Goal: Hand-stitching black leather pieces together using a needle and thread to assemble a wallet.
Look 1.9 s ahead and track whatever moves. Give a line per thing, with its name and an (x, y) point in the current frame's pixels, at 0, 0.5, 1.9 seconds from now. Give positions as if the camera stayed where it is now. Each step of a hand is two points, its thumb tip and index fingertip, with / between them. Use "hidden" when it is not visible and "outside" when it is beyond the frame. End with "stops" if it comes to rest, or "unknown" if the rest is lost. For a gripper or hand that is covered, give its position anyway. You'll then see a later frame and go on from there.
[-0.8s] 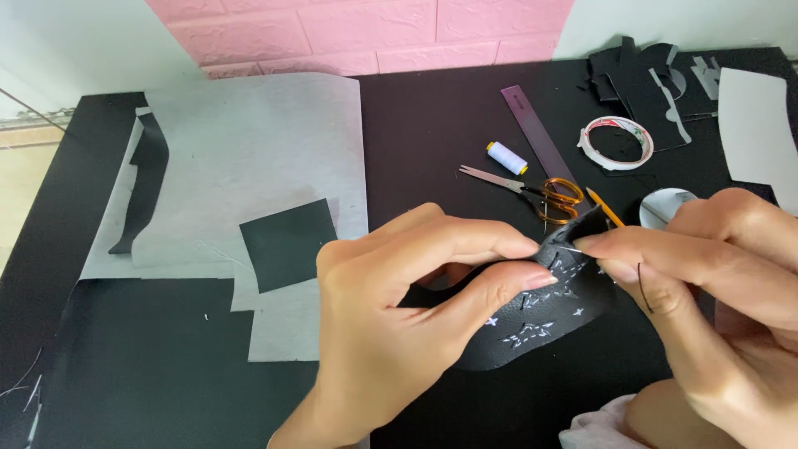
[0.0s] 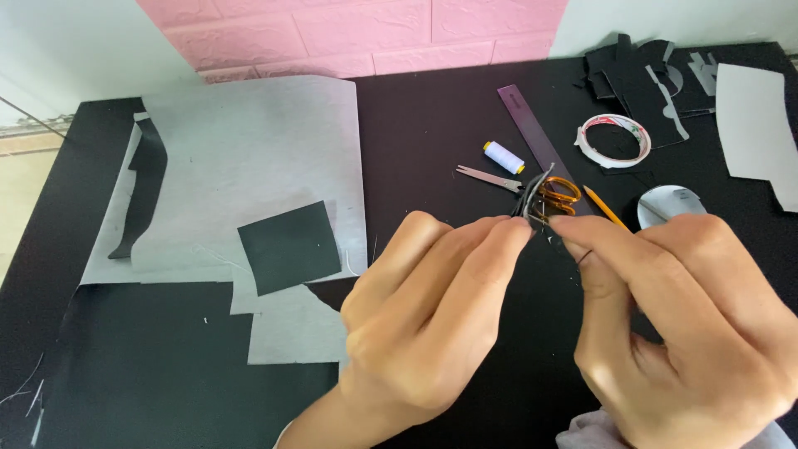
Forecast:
black leather wallet piece with white embroidery: (532, 202) (529, 242) (545, 284)
sewing needle with black thread: (540, 220) (540, 237) (569, 187)
left hand: (505, 228)/(515, 225) (498, 208)/(509, 225) (540, 245)/(537, 242)
right hand: (601, 203)/(570, 224) (621, 269)/(666, 161) (559, 220)/(551, 236)

